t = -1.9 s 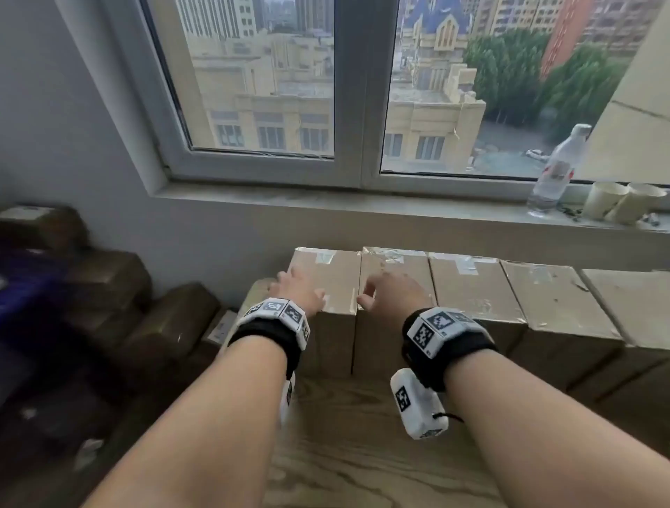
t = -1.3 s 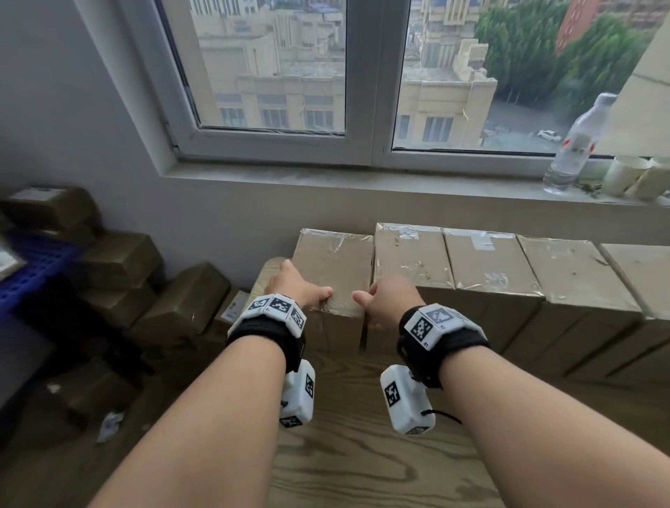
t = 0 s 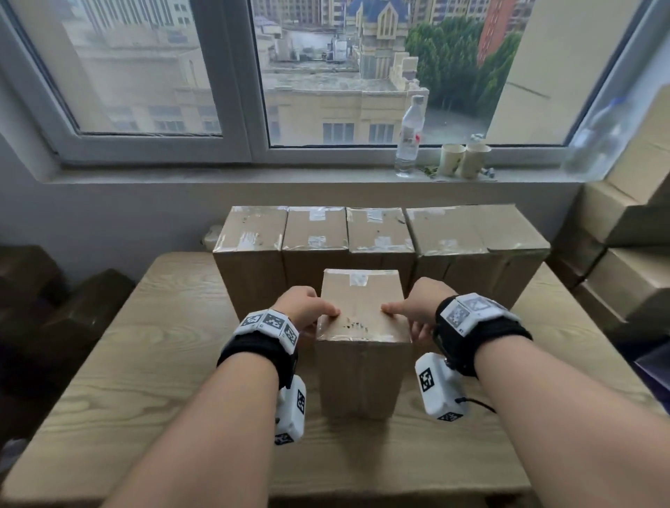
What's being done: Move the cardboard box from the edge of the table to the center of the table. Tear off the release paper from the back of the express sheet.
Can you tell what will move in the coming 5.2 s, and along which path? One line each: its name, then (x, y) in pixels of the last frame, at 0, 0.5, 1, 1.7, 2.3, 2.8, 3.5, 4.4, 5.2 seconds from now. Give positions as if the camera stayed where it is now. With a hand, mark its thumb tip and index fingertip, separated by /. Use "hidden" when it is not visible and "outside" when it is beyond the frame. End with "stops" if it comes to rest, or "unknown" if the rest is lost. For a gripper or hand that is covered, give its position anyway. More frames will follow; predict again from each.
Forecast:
taped cardboard box: (362, 340) (375, 337) (377, 355) stops
printed express label: hidden hidden (521, 367) (507, 360) (508, 346) (507, 348) (526, 298) (431, 265) (376, 236)
left hand: (337, 311)/(321, 309) (370, 298)/(326, 277) (453, 295)/(458, 296) (471, 349)/(475, 354) (488, 348)/(485, 364) (485, 360)/(484, 352) (512, 242)/(502, 252) (422, 230)/(422, 226) (352, 220)/(348, 215)
right hand: (382, 305)/(408, 327) (428, 300)/(443, 336) (504, 345)/(509, 353) (519, 396)/(509, 378) (509, 360)/(505, 360) (518, 344)/(535, 332) (519, 272)/(524, 260) (425, 235)/(424, 218) (379, 220)/(387, 217)

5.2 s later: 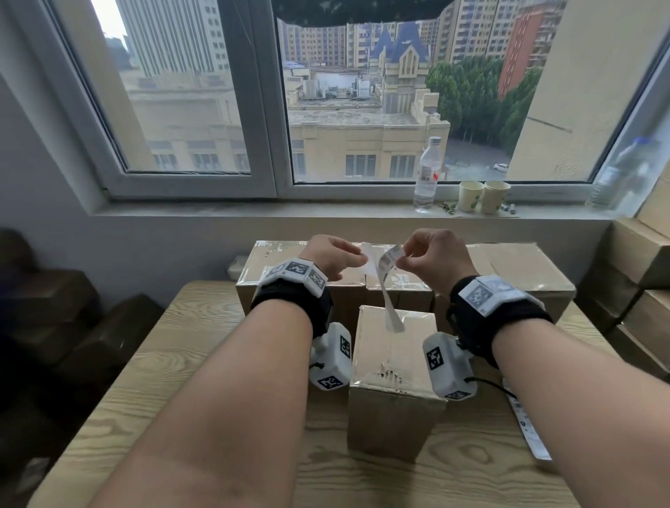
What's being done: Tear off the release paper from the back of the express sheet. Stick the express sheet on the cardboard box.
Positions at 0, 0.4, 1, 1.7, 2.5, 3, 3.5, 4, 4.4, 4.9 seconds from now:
printed express label: (389, 278) (360, 263) (345, 301) (401, 332) (396, 346) (398, 348) stops
white release paper: (371, 262) (316, 297) (301, 388) hidden hidden hidden hidden hidden hidden hidden
left hand: (367, 260)/(363, 256) (282, 308)/(279, 305) (280, 368)/(272, 371) (383, 335)/(373, 321) (384, 355)/(375, 338) (392, 327)/(373, 311) (393, 314)/(381, 312) (379, 315)/(361, 301) (393, 364)/(370, 339) (392, 391)/(367, 321)
right hand: (394, 261)/(402, 258) (387, 260)/(388, 253) (367, 302)/(367, 281) (418, 323)/(424, 301) (409, 332)/(420, 319) (412, 319)/(441, 303) (402, 316)/(422, 322) (413, 312)/(431, 324) (401, 362)/(424, 343) (407, 395)/(429, 332)

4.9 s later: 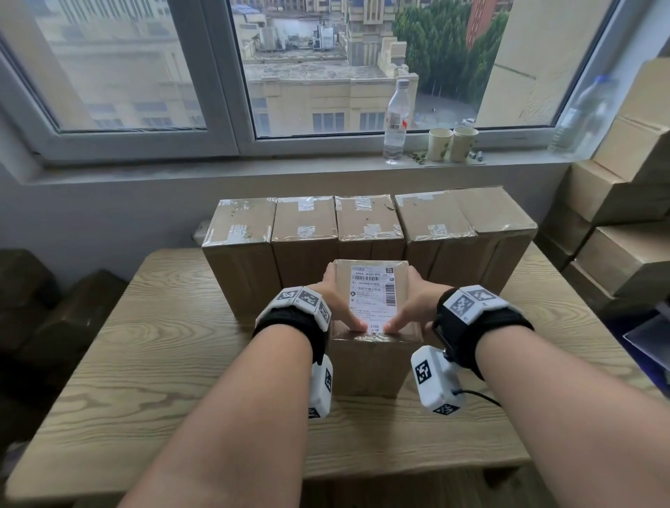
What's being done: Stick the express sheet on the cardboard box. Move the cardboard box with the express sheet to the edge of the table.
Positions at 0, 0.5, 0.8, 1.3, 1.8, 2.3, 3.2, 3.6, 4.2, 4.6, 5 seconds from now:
taped cardboard box: (373, 339) (373, 336) (375, 338) (318, 331) (167, 335) (153, 264) (169, 251) stops
taped cardboard box: (243, 253) (243, 253) (243, 253) (243, 253) (243, 253) (243, 253) (243, 253) (243, 253) (213, 242) (198, 254) (210, 286)
printed express label: (373, 299) (374, 299) (377, 299) (304, 273) (141, 281) (136, 234) (153, 227) (159, 225) stops
left hand: (368, 333)/(341, 272) (358, 303)/(352, 294) (357, 291)/(350, 297) (271, 272)/(262, 284) (106, 284)/(93, 293) (118, 237)/(109, 236) (159, 204)/(167, 192) (229, 232)/(217, 230) (220, 249)/(203, 247) (195, 241)/(184, 241) (191, 237)/(177, 242)
right hand: (383, 335)/(402, 277) (387, 308)/(398, 280) (399, 293)/(409, 302) (334, 255)/(354, 265) (184, 264)/(187, 274) (171, 226)/(165, 232) (213, 208)/(201, 213) (258, 220)/(253, 217) (256, 248)/(264, 250) (236, 235)/(241, 241) (237, 221)/(255, 240)

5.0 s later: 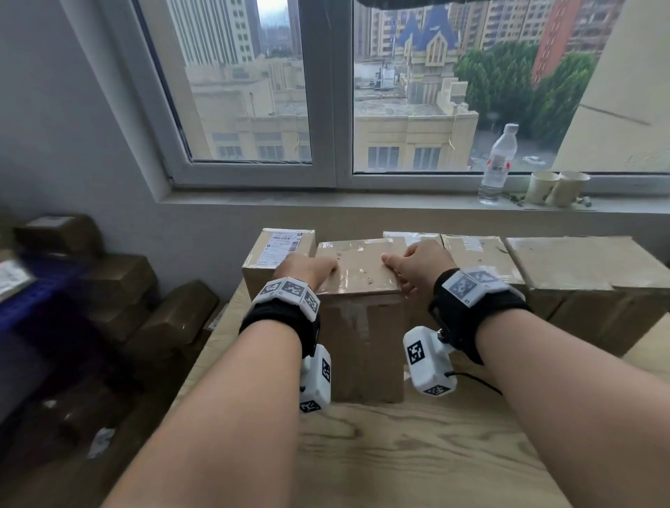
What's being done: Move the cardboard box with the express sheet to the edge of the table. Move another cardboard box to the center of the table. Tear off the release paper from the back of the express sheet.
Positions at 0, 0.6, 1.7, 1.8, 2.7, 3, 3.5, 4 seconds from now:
taped cardboard box: (360, 314) (466, 371) (477, 364) stops
printed express label: hidden hidden (669, 428) (669, 428) (623, 425) (615, 420) (622, 413) (668, 381)
left hand: (334, 265)/(314, 267) (431, 309)/(407, 318) (596, 350)/(607, 357) (613, 366)/(624, 374) (598, 416)/(592, 407) (593, 411)/(568, 397) (596, 414)/(595, 414) (636, 337)/(617, 334)
right hand: (379, 254)/(396, 273) (486, 297)/(511, 324) (636, 377)/(648, 398) (661, 395)/(669, 412) (643, 463)/(640, 434) (637, 448)/(632, 440) (632, 423)/(635, 419) (658, 350)/(660, 350)

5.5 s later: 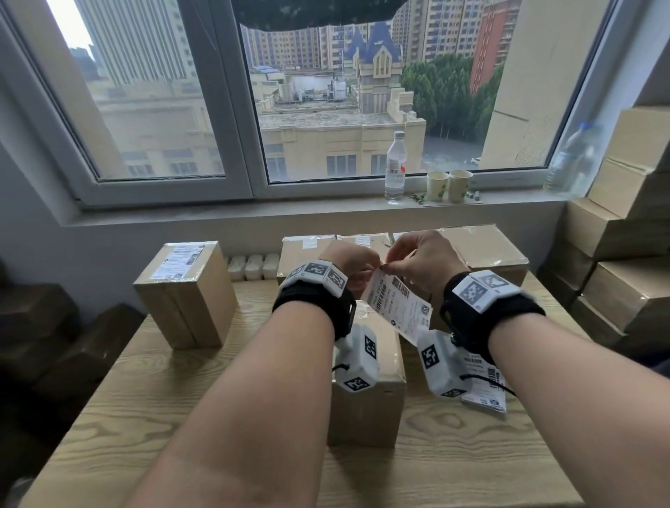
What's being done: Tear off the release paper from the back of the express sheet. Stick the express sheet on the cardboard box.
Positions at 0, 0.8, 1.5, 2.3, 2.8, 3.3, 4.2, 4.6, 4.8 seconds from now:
printed express label: (399, 304) (324, 280) (319, 276) (327, 291) (347, 290) (355, 295) (357, 332) stops
white release paper: hidden hidden (279, 321) (301, 379) hidden hidden hidden hidden hidden
left hand: (375, 267)/(373, 266) (317, 267)/(313, 261) (252, 335)/(251, 334) (292, 289)/(295, 294) (331, 289)/(327, 291) (339, 304)/(338, 301) (346, 340)/(334, 325) (349, 345)/(334, 328) (352, 346)/(335, 329)
right hand: (383, 270)/(387, 266) (350, 257)/(352, 250) (341, 269)/(349, 253) (347, 283)/(349, 263) (368, 281)/(371, 259) (377, 298)/(383, 280) (381, 328)/(380, 322) (379, 328)/(381, 326) (371, 333)/(381, 326)

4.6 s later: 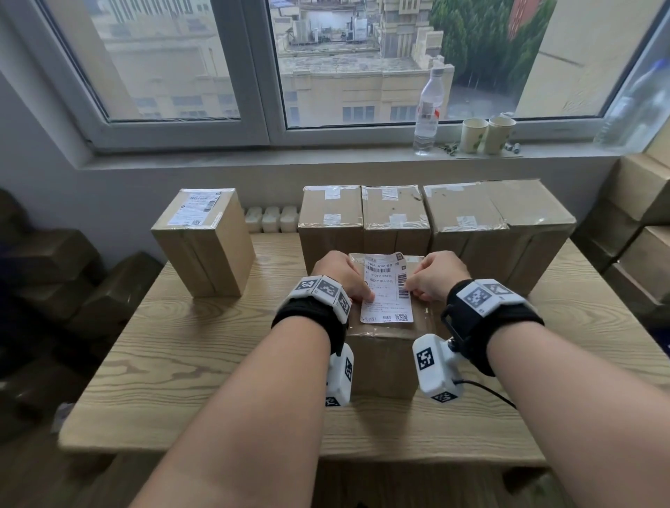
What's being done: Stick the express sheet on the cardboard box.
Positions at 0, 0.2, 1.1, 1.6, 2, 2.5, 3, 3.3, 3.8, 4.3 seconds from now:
left hand: (377, 299)/(361, 282) (379, 301)/(362, 283) (380, 264)/(361, 255) (388, 259)/(366, 262) (369, 258)/(367, 257) (375, 286)/(348, 268) (384, 326)/(371, 301) (370, 333)/(366, 303) (379, 308)/(367, 299) (382, 306)/(364, 301)
right hand: (409, 284)/(411, 282) (400, 289)/(411, 282) (393, 258)/(414, 256) (390, 257)/(407, 265) (406, 259)/(408, 261) (401, 285)/(417, 279) (384, 334)/(409, 283) (408, 335)/(402, 300) (399, 304)/(416, 308) (406, 297)/(430, 303)

